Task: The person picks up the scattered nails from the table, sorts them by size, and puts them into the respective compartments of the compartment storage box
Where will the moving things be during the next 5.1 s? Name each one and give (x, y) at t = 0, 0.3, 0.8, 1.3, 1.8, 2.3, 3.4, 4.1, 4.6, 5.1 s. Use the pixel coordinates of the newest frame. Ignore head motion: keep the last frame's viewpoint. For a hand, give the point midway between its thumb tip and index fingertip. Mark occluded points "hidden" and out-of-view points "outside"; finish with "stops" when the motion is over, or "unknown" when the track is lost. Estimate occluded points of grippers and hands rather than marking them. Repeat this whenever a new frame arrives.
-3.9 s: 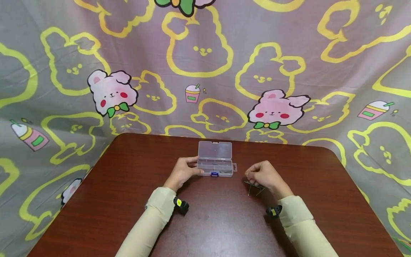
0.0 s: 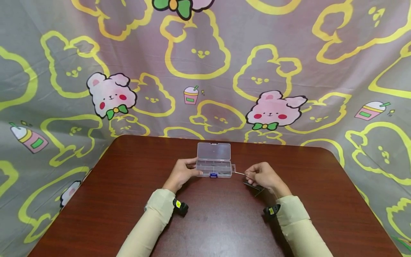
thin silver nail: (240, 173) (238, 173) (234, 172) (231, 171) (227, 170) (225, 170) (224, 171) hidden hidden hidden
right hand: (245, 175) (244, 174) (239, 172) (236, 171) (231, 169) (230, 169) (227, 167) (237, 169) (242, 171) (247, 175)

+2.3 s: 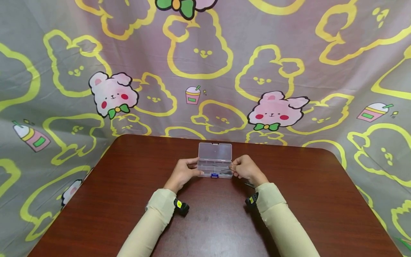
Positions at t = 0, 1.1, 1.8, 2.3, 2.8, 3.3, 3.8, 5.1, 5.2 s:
right hand: (231, 169) (229, 167) (238, 170) (243, 172) (248, 175) (253, 179) (257, 183) (262, 187) (263, 187)

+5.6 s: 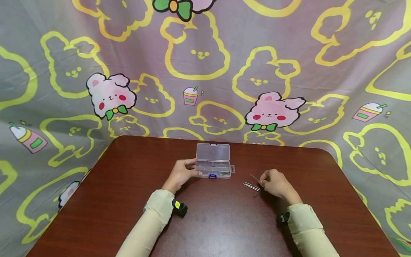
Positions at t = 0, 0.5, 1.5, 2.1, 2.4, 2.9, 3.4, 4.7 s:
thin silver nail: (255, 178) (251, 174) (243, 172) (240, 172) (238, 171) (236, 171) (232, 170) (225, 171)
right hand: (261, 184) (257, 178) (249, 175) (245, 175) (243, 174) (241, 173) (237, 172) (229, 170)

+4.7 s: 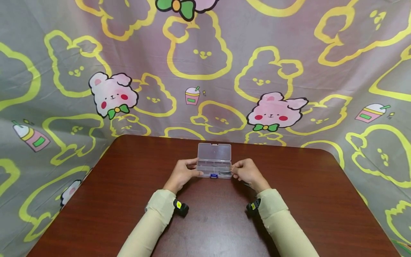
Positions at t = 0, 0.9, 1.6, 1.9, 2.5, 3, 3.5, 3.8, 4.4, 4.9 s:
thin silver nail: hidden hidden hidden hidden hidden (253, 185) (253, 185) (253, 185) (252, 194) (254, 198)
right hand: (231, 170) (228, 170) (238, 171) (243, 173) (249, 178) (257, 184) (262, 189) (260, 192) stops

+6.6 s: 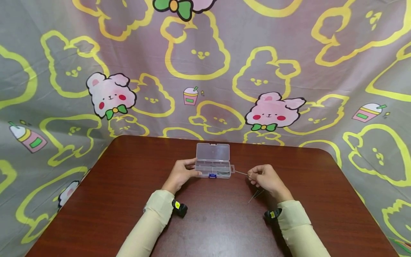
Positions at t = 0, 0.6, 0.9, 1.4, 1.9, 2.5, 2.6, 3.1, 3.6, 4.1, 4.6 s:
long silver nail: (241, 173) (234, 170) (231, 168) (224, 165) (221, 163) (220, 164) (219, 165) (215, 164) (215, 165) hidden hidden
right hand: (249, 175) (242, 171) (238, 170) (231, 168) (228, 166) (227, 166) (226, 166) (226, 166) (224, 163) (232, 165) (241, 174)

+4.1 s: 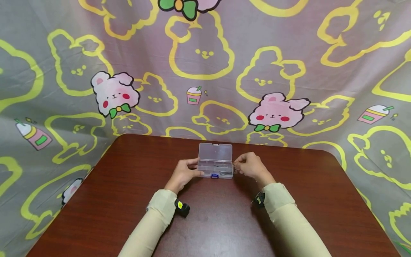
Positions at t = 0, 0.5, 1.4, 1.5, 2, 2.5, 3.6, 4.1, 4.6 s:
right hand: (235, 166) (243, 174) (256, 187) (256, 188) (260, 193) stops

